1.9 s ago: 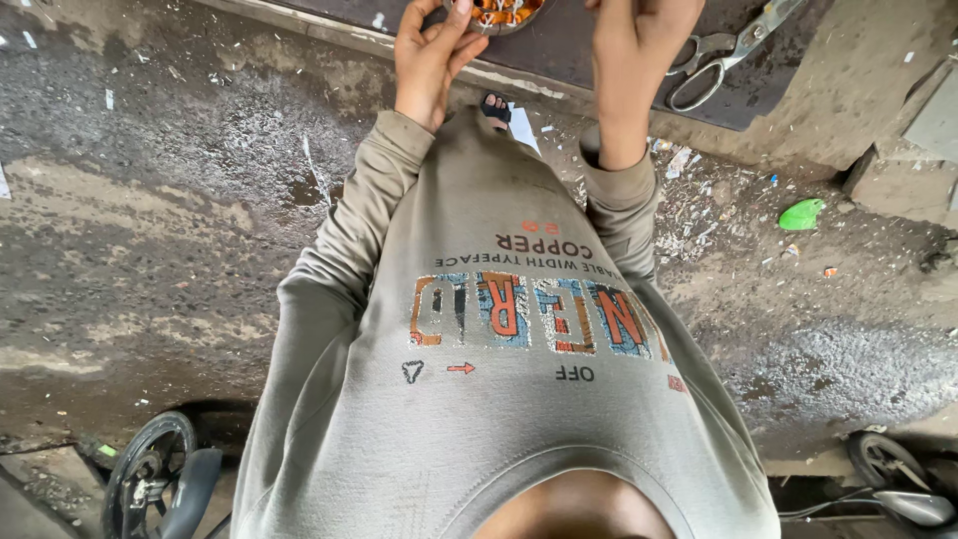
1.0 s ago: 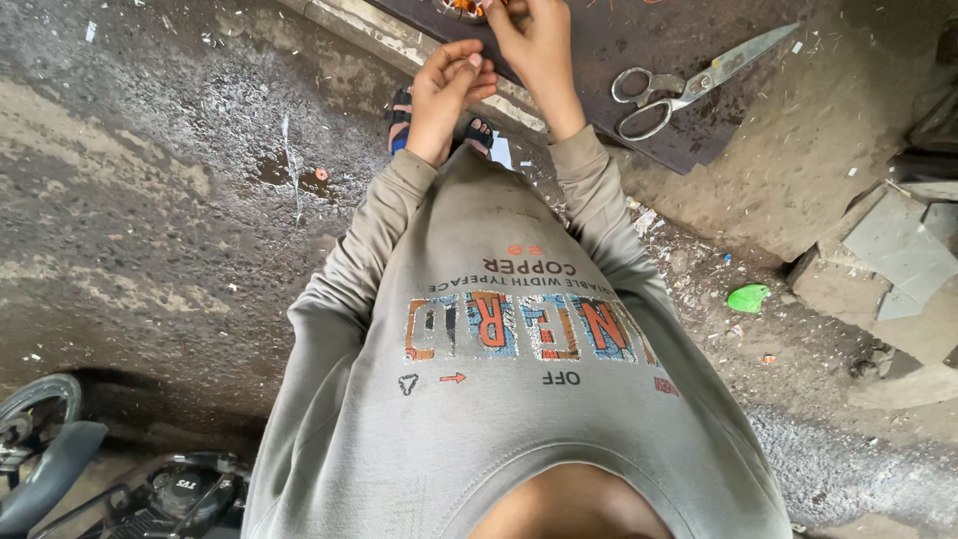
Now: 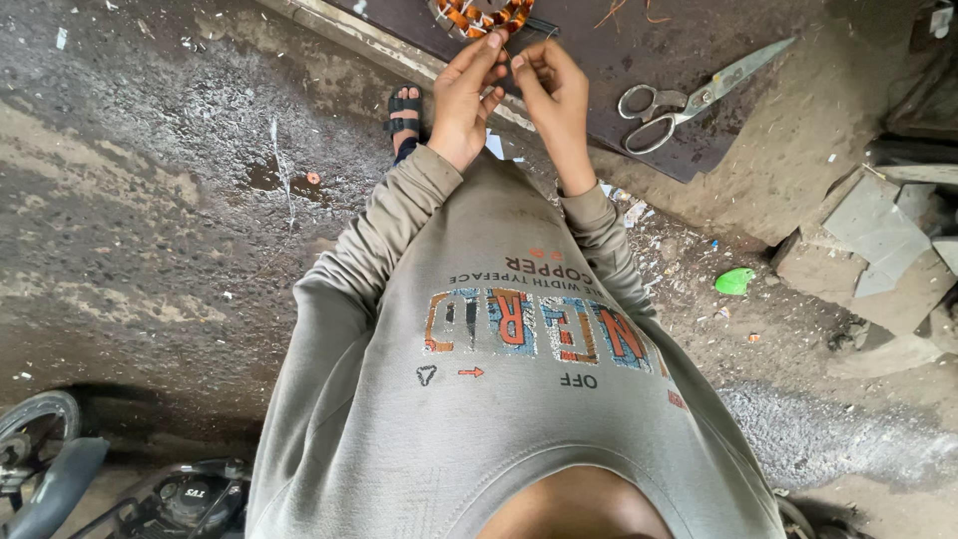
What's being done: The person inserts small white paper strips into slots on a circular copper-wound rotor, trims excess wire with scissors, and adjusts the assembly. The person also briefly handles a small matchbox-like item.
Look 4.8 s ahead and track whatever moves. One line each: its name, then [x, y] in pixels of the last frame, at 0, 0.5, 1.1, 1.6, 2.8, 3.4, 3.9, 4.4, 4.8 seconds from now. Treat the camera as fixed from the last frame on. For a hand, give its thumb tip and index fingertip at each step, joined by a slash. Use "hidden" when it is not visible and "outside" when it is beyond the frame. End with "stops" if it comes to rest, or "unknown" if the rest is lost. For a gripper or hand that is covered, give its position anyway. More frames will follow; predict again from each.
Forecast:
left hand: [490, 45]/[501, 35] [480, 60]/[491, 54] [500, 93]/[501, 80] [473, 83]/[473, 75] [483, 85]/[489, 78] [482, 85]/[482, 77] [500, 104]/[496, 90] [499, 106]/[504, 94] [479, 88]/[483, 79]
right hand: [520, 63]/[520, 63] [518, 69]/[520, 76] [508, 64]/[508, 65] [520, 47]/[522, 58] [502, 99]/[498, 111] [522, 82]/[515, 97] [520, 70]/[516, 87] [526, 78]/[511, 89] [509, 90]/[505, 105]

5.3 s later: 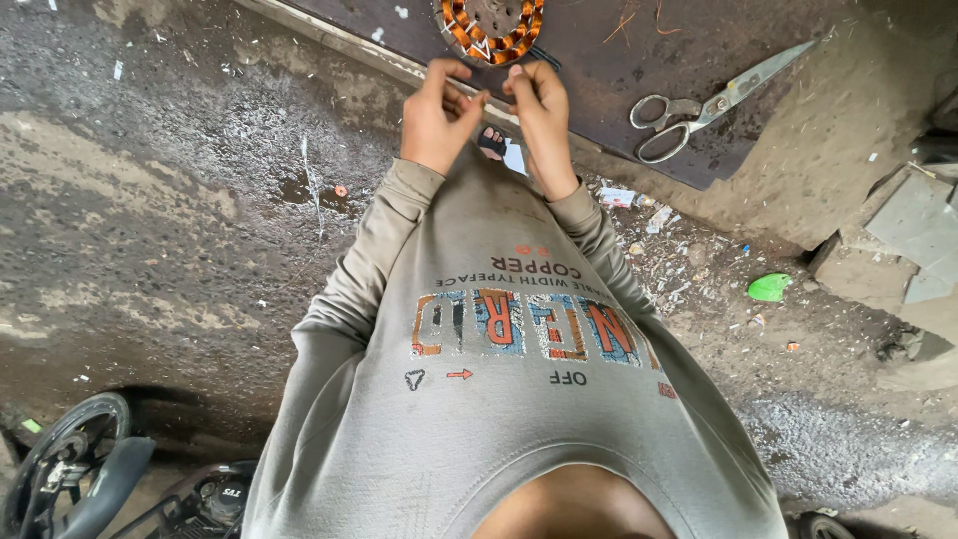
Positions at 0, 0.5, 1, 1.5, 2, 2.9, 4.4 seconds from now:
large metal scissors: [714, 108] [714, 108] [714, 108] [714, 108] [714, 108] [714, 108] [669, 103]
left hand: [480, 98]/[470, 86] [495, 123]/[492, 113] [518, 65]/[524, 66] [514, 68]/[517, 65] [498, 47]/[512, 49] [521, 49]/[520, 30] [512, 37]/[509, 28]
right hand: [516, 72]/[510, 84] [500, 71]/[489, 76] [547, 57]/[550, 59] [542, 68]/[549, 66] [524, 62]/[528, 62] [513, 53]/[529, 48] [610, 117]/[630, 129]

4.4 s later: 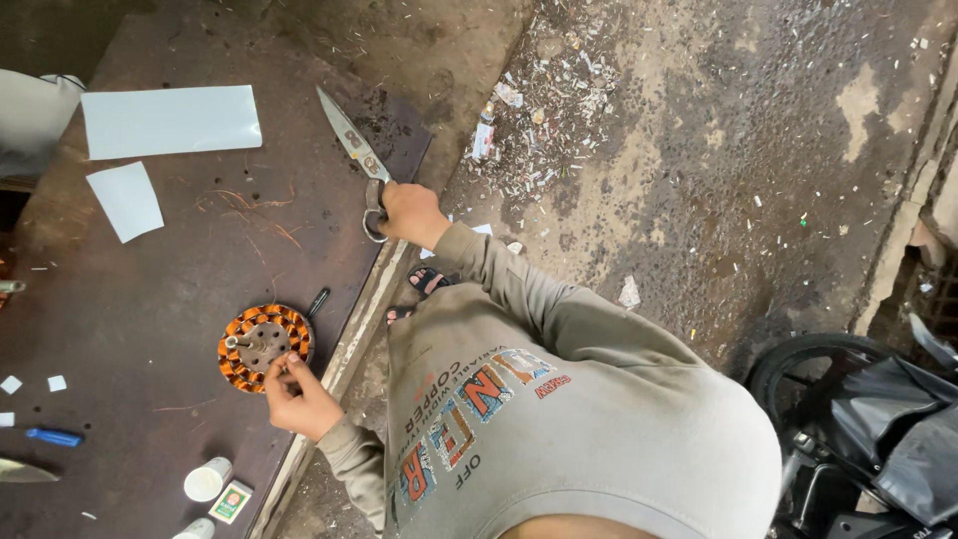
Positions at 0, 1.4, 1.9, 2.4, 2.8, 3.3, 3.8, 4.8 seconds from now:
large metal scissors: [373, 168] [431, 284] [431, 276] [438, 201] [397, 154] [399, 136] stops
left hand: [293, 357]/[289, 356] [312, 328]/[310, 325] [315, 328]/[314, 329] [306, 334]/[302, 327] [313, 333]/[298, 333] [294, 362]/[279, 355] [303, 350]/[296, 345] [305, 347]/[298, 343]
right hand: [382, 222]/[395, 200] [445, 328]/[458, 295] [440, 323]/[455, 288] [430, 258]/[466, 248] [369, 259]/[371, 243] outside outside outside

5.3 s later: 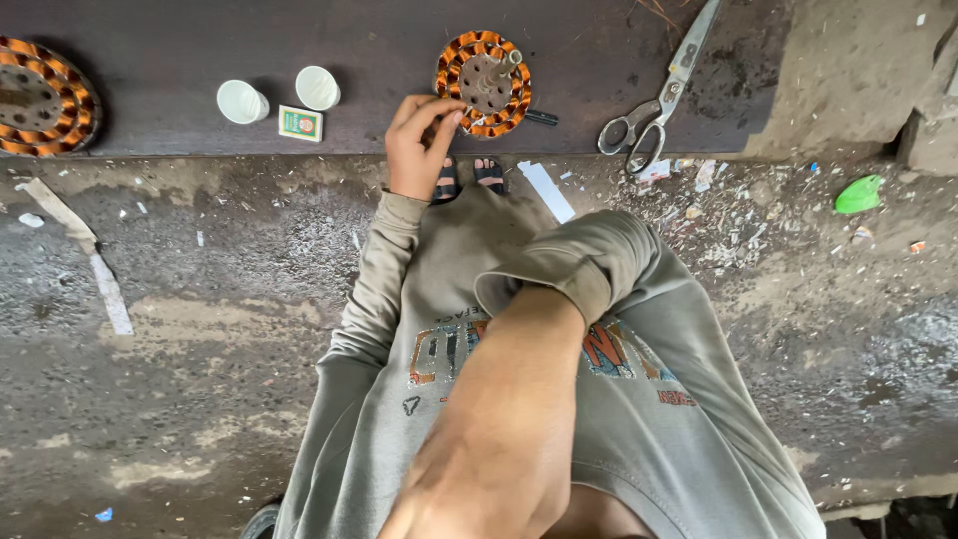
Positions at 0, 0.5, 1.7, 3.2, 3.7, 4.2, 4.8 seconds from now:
right hand: [472, 467]/[473, 450] [518, 426]/[512, 422] [501, 120]/[502, 94] [474, 114]/[473, 103] [505, 102]/[486, 78] [478, 93]/[487, 91] [474, 89]/[479, 87]

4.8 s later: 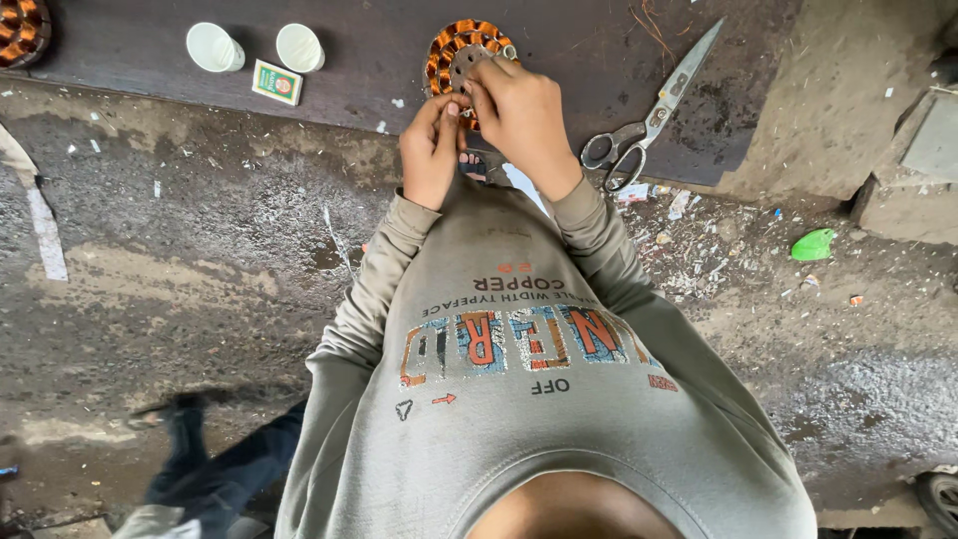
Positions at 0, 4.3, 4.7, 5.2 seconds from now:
circular copper-wound rotor: [470, 70] [508, 90] [509, 91] [525, 97]
left hand: [455, 107]/[467, 99] [488, 102]/[478, 77] [474, 106]/[462, 76] [515, 97]/[495, 94]
right hand: [472, 87]/[477, 86] [559, 72]/[563, 58] [560, 108]/[560, 94] [570, 129]/[571, 119]

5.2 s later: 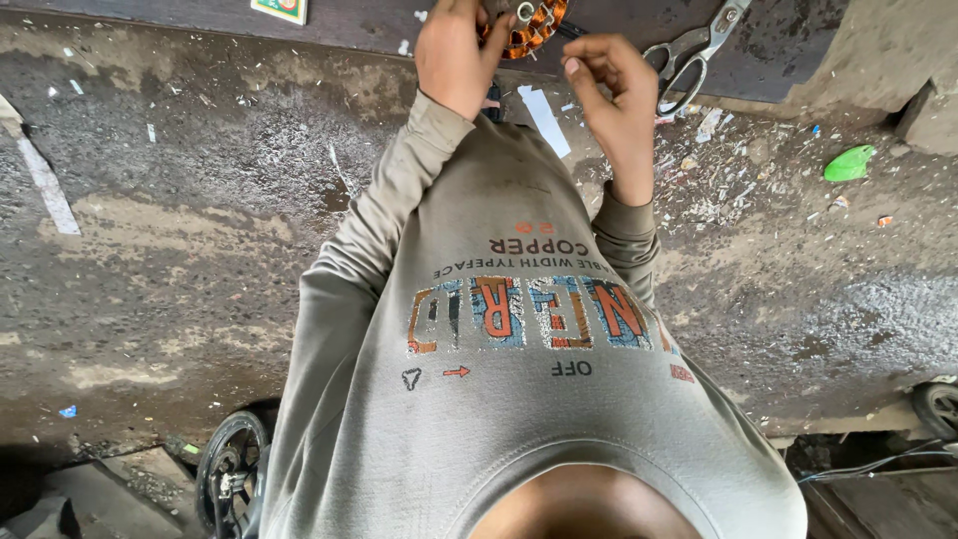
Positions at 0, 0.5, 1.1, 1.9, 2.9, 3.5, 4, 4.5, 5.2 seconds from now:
circular copper-wound rotor: [518, 18] [522, 16] [491, 23] outside stops
large metal scissors: [718, 31] [718, 31] [718, 31] [718, 31] [718, 31] [663, 39] [578, 146] [589, 101] [658, 39]
left hand: [505, 19]/[481, 16] [497, 19]/[485, 20] [471, 33]/[461, 36] [462, 117]/[454, 111] [523, 50]/[527, 41] [541, 25]/[543, 15] [547, 0]/outside [545, 9]/outside outside
right hand: [571, 62]/[572, 49] [573, 75]/[572, 61] [549, 66]/[546, 54] [486, 55]/[462, 70] [616, 110]/[602, 130] [607, 72]/[628, 82] [547, 213]/[574, 204] [535, 171]/[582, 163] [617, 60]/[633, 100]

